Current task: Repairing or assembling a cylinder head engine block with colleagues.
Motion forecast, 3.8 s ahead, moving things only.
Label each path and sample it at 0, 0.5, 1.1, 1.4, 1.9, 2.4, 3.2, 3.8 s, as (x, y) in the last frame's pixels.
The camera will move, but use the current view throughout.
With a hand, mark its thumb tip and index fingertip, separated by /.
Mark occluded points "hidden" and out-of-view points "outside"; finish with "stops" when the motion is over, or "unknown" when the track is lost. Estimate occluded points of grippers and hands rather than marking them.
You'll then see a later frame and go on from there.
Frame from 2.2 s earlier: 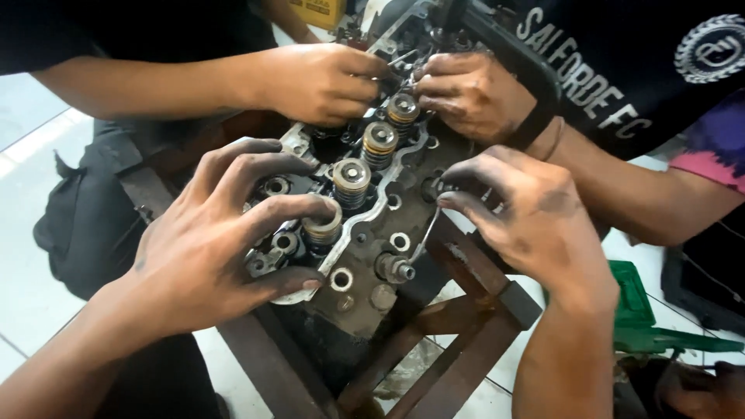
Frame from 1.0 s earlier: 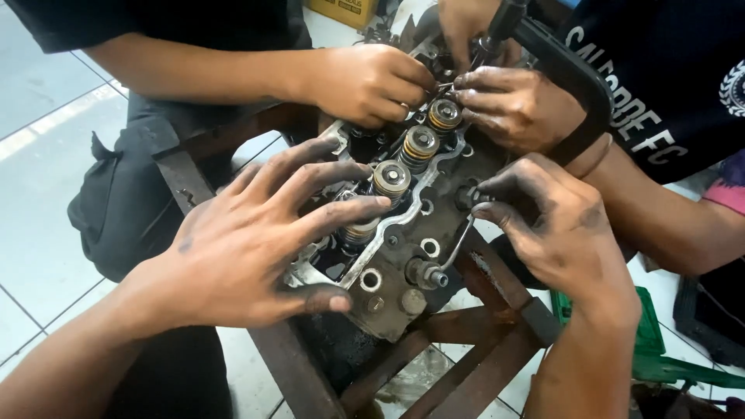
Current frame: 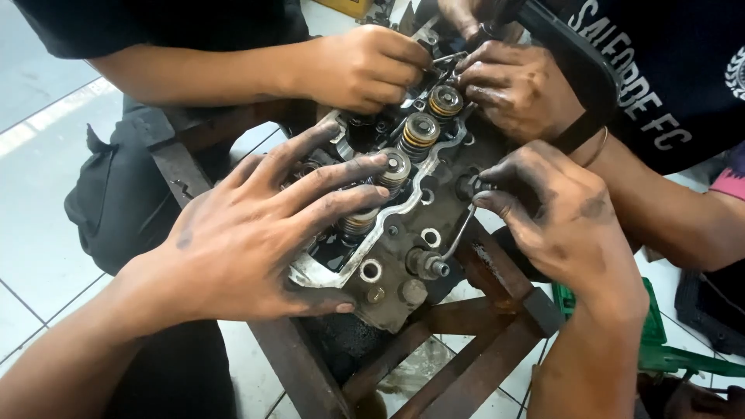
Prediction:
left hand: (345, 311)/(383, 185) (347, 312)/(388, 184) (352, 311)/(387, 188) (353, 312)/(388, 187) (356, 315)/(390, 185) stops

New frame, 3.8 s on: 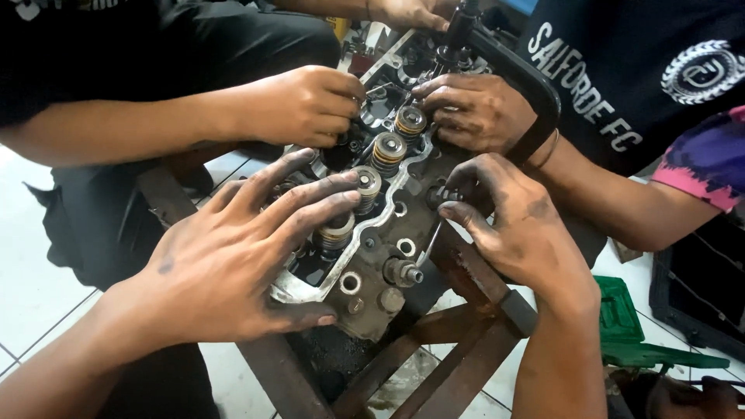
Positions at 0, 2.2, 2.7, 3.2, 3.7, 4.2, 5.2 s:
right hand: (442, 210)/(458, 184) (455, 209)/(487, 150) (439, 210)/(472, 151) (432, 202)/(453, 137) (421, 202)/(424, 177) (433, 192)/(425, 174) (423, 187)/(425, 160)

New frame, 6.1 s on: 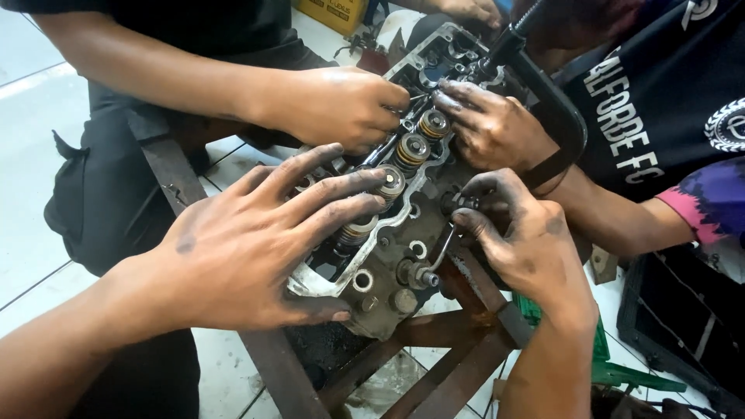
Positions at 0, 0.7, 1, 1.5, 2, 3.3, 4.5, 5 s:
left hand: (343, 321)/(378, 193) (344, 321)/(377, 194) (343, 321)/(377, 193) (346, 326)/(380, 194) (347, 328)/(379, 196) (360, 319)/(390, 198) (360, 325)/(393, 199) (360, 325)/(395, 199)
right hand: (463, 216)/(472, 187) (462, 216)/(474, 189) (464, 216)/(475, 188) (487, 217)/(491, 193) (474, 221)/(487, 196) (477, 228)/(493, 203) (482, 230)/(498, 203) (483, 229)/(499, 202)

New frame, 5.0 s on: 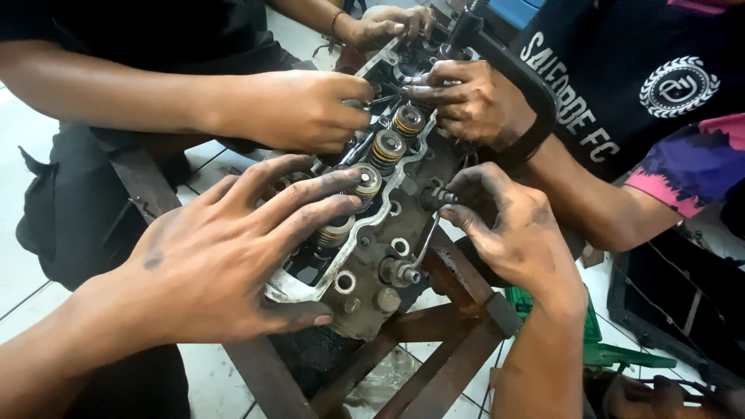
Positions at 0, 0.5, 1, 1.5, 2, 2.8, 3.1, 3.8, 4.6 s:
left hand: (330, 321)/(351, 190) (329, 323)/(349, 192) (329, 320)/(350, 191) (327, 327)/(349, 197) (325, 325)/(348, 196) (323, 315)/(346, 188) (319, 315)/(344, 186) (311, 312)/(348, 189) (323, 320)/(365, 195)

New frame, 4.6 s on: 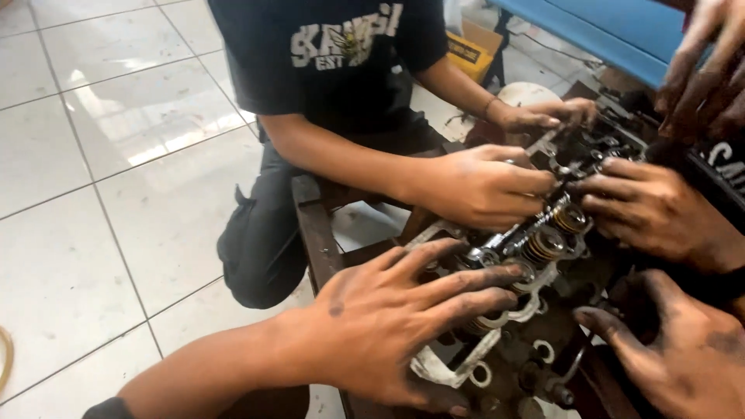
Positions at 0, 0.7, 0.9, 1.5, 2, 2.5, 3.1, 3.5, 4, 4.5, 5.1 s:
left hand: (456, 415)/(513, 292) (453, 402)/(503, 285) (453, 398)/(501, 286) (463, 400)/(504, 283) (459, 404)/(507, 284) (461, 402)/(507, 281) (456, 404)/(505, 282) stops
right hand: (584, 321)/(623, 301) (575, 306)/(628, 275) (579, 319)/(622, 292) (617, 399)/(648, 343) (621, 357)/(654, 332) (640, 321)/(683, 333) (637, 306)/(646, 307) (634, 309)/(654, 320) (632, 308)/(650, 318) (626, 306)/(646, 324) (614, 315)/(651, 315)

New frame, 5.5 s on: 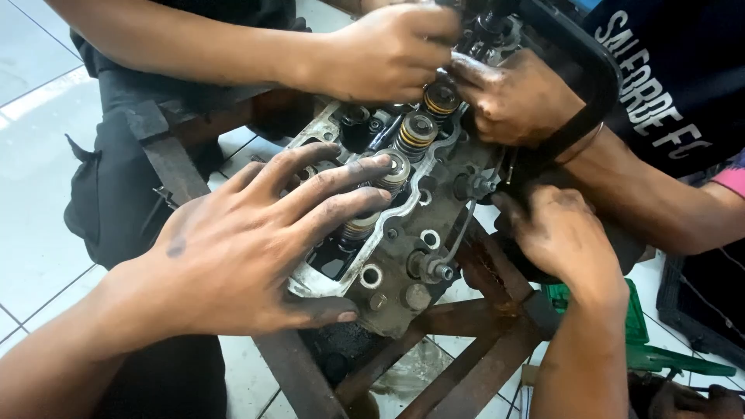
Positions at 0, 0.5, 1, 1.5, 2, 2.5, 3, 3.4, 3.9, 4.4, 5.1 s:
left hand: (346, 318)/(382, 186) (344, 322)/(382, 188) (343, 322)/(380, 188) (341, 327)/(380, 192) (339, 332)/(372, 195) (339, 334)/(381, 199) (337, 339)/(381, 210) (336, 335)/(385, 201) (352, 340)/(390, 206) (332, 338)/(371, 198) (334, 336)/(372, 201)
right hand: (502, 208)/(537, 207) (498, 216)/(518, 213) (520, 198)/(554, 208) (508, 193)/(530, 206) (501, 196)/(525, 208) (516, 207)/(531, 213) (536, 219)/(566, 229) (547, 212)/(555, 227) (537, 218)/(549, 222) (537, 223)/(529, 209) (522, 201)/(534, 199)

